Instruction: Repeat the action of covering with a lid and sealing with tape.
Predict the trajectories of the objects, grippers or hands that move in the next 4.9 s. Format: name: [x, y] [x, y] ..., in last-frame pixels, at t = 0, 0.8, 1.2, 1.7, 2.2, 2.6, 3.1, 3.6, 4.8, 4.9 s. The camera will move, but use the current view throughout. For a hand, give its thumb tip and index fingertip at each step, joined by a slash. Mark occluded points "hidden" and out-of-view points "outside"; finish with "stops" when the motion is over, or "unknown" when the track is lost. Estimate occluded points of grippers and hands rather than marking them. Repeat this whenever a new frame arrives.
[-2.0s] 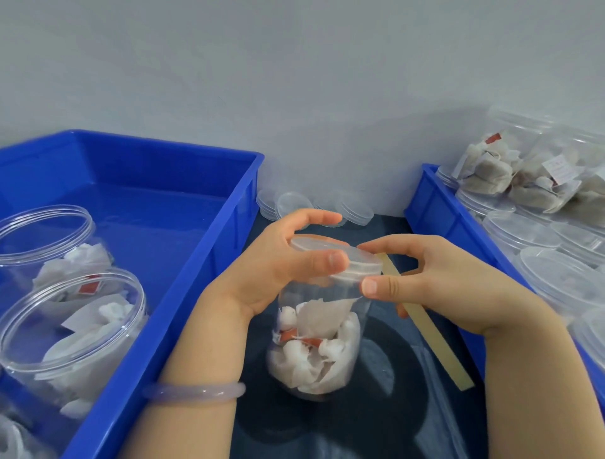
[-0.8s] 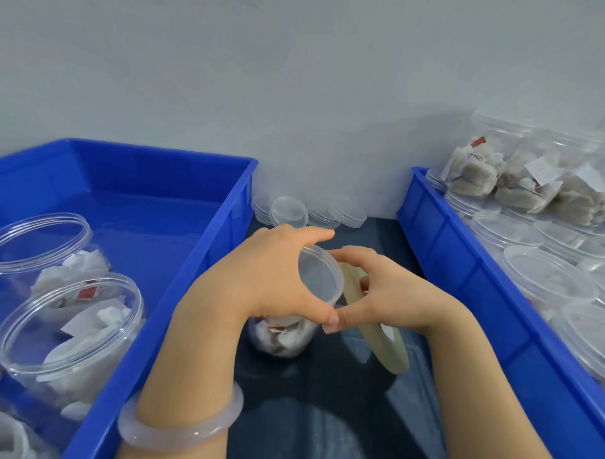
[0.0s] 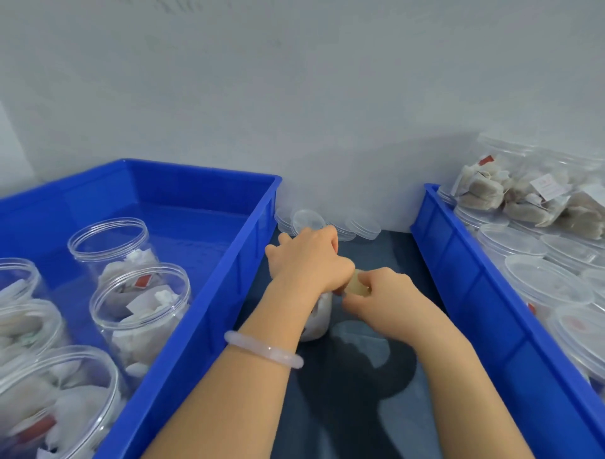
clear jar of tea bags: [317, 305] [313, 288] [315, 276] [316, 275] [316, 276] [316, 275] [313, 273] [315, 275] [322, 283] [322, 284]
roll of clear tape: [357, 284] [394, 333] stops
left hand: [330, 273]/[334, 255] [337, 289]/[335, 214] [351, 264]/[312, 212] [344, 251]/[316, 229] [340, 253]/[319, 235] [345, 251]/[319, 235] [336, 252]/[318, 239] [340, 253]/[317, 248] [315, 227]/[328, 240] [317, 230]/[329, 239]
right hand: [340, 297]/[363, 307] [331, 288]/[328, 257] [334, 274]/[335, 260] [338, 270]/[337, 259] [343, 271]/[339, 274] [334, 270]/[336, 274] [350, 269]/[342, 272] [349, 260]/[340, 259] [336, 221]/[327, 230] [324, 225]/[323, 234]

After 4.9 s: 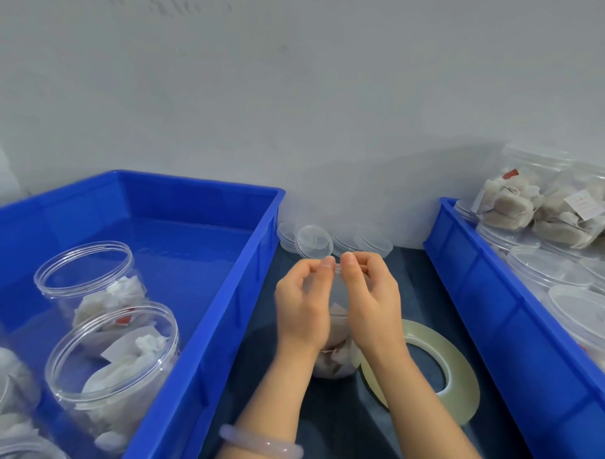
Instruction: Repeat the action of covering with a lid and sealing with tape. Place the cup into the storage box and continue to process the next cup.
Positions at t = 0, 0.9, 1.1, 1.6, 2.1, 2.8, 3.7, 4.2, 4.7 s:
clear jar of tea bags: [337, 326] [333, 327] [333, 328] [335, 326] [334, 325] [588, 220] [567, 217] stops
clear jar of tea bags: [95, 284] [95, 284] [95, 284] [95, 284] [95, 284] [95, 284] [95, 284] [136, 350] [317, 262]
left hand: [331, 260]/[342, 267] [319, 271]/[332, 262] [319, 271]/[334, 263] [310, 275]/[329, 264] [309, 278]/[326, 283] [577, 248]/[551, 206] [368, 221]/[373, 185] [114, 266]/[117, 266] [359, 236]/[341, 223]
right hand: [338, 253]/[335, 262] [348, 273]/[342, 257] [348, 273]/[340, 258] [357, 289]/[338, 262] [356, 287]/[340, 280] outside [380, 218]/[373, 204] [122, 280]/[139, 253] [305, 264]/[344, 238]

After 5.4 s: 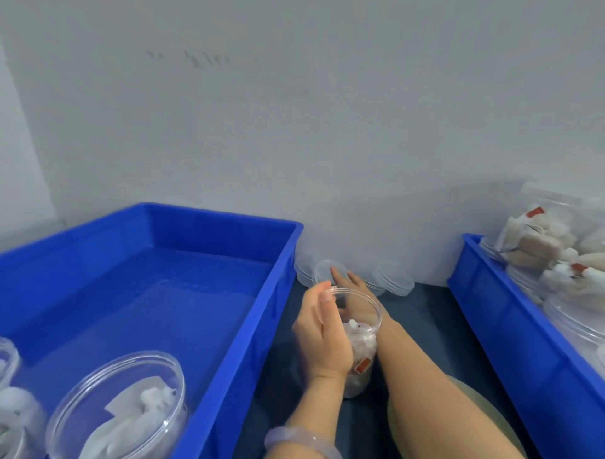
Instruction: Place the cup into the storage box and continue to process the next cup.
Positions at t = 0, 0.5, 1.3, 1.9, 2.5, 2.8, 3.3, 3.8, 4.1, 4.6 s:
clear jar of tea bags: [352, 343] [351, 341] [361, 382] [358, 389] [359, 385] [360, 390] [360, 391] [359, 396] [359, 395] [364, 392]
clear plastic lid: [330, 273] [335, 285] [352, 323] [354, 330] [356, 329] [357, 335] [356, 337] [356, 341] [356, 344] [362, 346]
left hand: [323, 292]/[334, 280] [322, 298]/[329, 278] [309, 311]/[352, 333] [320, 325]/[354, 329] [315, 330]/[353, 334] [317, 329]/[356, 334] [308, 325]/[355, 342] [315, 332]/[361, 334] [308, 332]/[362, 344] [317, 332]/[360, 343]
right hand: [324, 309]/[332, 269] [341, 311]/[349, 300] [319, 332]/[326, 305] [313, 343]/[328, 307] [316, 344]/[334, 310] [315, 365]/[328, 318] [322, 360]/[326, 324] [327, 371]/[325, 333] [325, 374]/[326, 336] [337, 381]/[326, 327]

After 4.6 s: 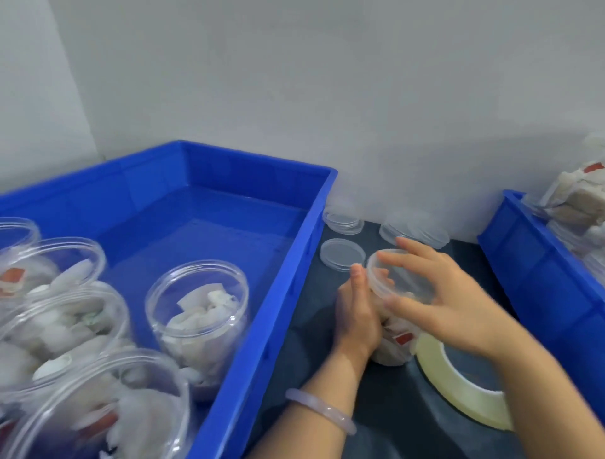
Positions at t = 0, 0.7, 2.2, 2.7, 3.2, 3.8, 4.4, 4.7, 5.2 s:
roll of clear tape: [473, 374] [473, 374] [473, 374] [473, 374] [479, 360] [477, 345] [471, 346] stops
clear jar of tea bags: [395, 317] [394, 318] [391, 314] [393, 317] [377, 287] stops
clear plastic lid: [401, 275] [397, 274] [390, 270] [400, 272] [381, 257] stops
left hand: [356, 263]/[394, 278] [357, 259]/[390, 284] [349, 257]/[391, 269] [355, 266]/[385, 292] [411, 326]/[415, 329] [438, 363]/[438, 313] [423, 343]/[431, 351] [434, 353]/[431, 357] [436, 349]/[432, 360]
right hand: [376, 302]/[367, 257] [365, 303]/[382, 248] [355, 289]/[378, 247] [356, 274]/[395, 252] [426, 375]/[440, 374] [438, 374]/[437, 332] [429, 369]/[455, 317] [429, 371]/[441, 321] [435, 359]/[444, 317]

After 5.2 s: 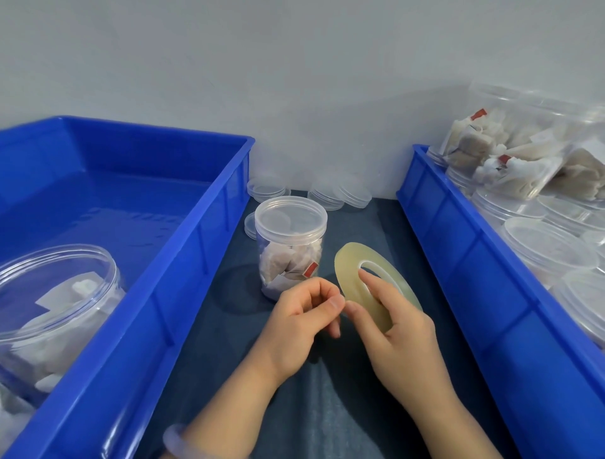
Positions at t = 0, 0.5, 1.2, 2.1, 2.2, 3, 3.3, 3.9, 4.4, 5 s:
roll of clear tape: [378, 289] [382, 289] [387, 296] [358, 271] [351, 256] [349, 231] [345, 231] [347, 229] [345, 230] [383, 270]
clear jar of tea bags: [289, 249] [289, 249] [289, 249] [289, 249] [289, 249] [291, 248] [291, 249] [291, 250] [289, 257] [299, 270]
clear plastic lid: [291, 217] [291, 217] [291, 217] [291, 217] [291, 217] [290, 216] [290, 217] [290, 218] [287, 214] [305, 218]
left hand: [344, 297]/[342, 308] [335, 295]/[336, 302] [339, 296]/[332, 301] [341, 283]/[326, 293] [334, 275]/[323, 284] [335, 252]/[287, 210] [323, 244]/[286, 215] [315, 240]/[286, 216] [297, 226]/[276, 198] [301, 217]/[296, 201]
right hand: [346, 307]/[355, 267] [350, 306]/[354, 271] [346, 312]/[351, 272] [341, 287]/[339, 290] [338, 270]/[337, 276] [319, 241]/[323, 246] [317, 237]/[319, 243] [313, 237]/[322, 240] [316, 237]/[321, 241] [327, 219]/[335, 239]

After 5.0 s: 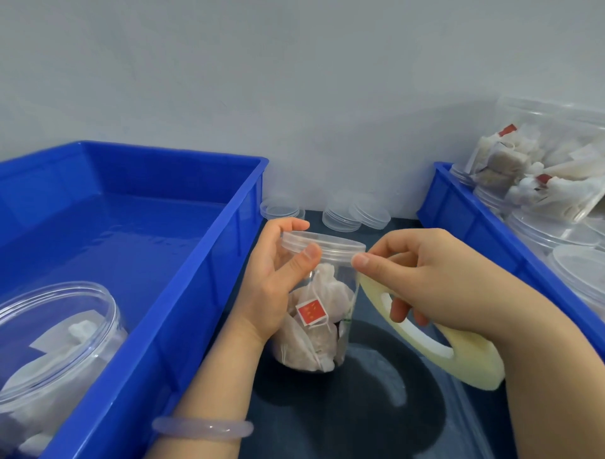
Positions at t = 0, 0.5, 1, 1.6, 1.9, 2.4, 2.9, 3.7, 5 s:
clear jar of tea bags: [317, 305] [316, 305] [319, 319] [316, 324] [324, 332] [318, 321] [311, 324] stops
clear plastic lid: [323, 246] [324, 244] [327, 254] [321, 259] [328, 263] [327, 256] [321, 260] [316, 260] [329, 260]
left hand: [319, 247]/[313, 229] [317, 248]/[313, 226] [345, 275]/[326, 234] [325, 274]/[320, 240] [342, 283]/[330, 247] [353, 278]/[328, 214] [339, 288]/[328, 225] [329, 282]/[322, 229] [374, 309]/[334, 205]
right hand: [350, 253]/[359, 272] [342, 255]/[363, 269] [343, 266]/[359, 274] [351, 278]/[348, 267] [350, 281]/[337, 268] [344, 267]/[337, 273] [358, 298]/[324, 269] [351, 301]/[323, 274] [346, 294]/[333, 279]

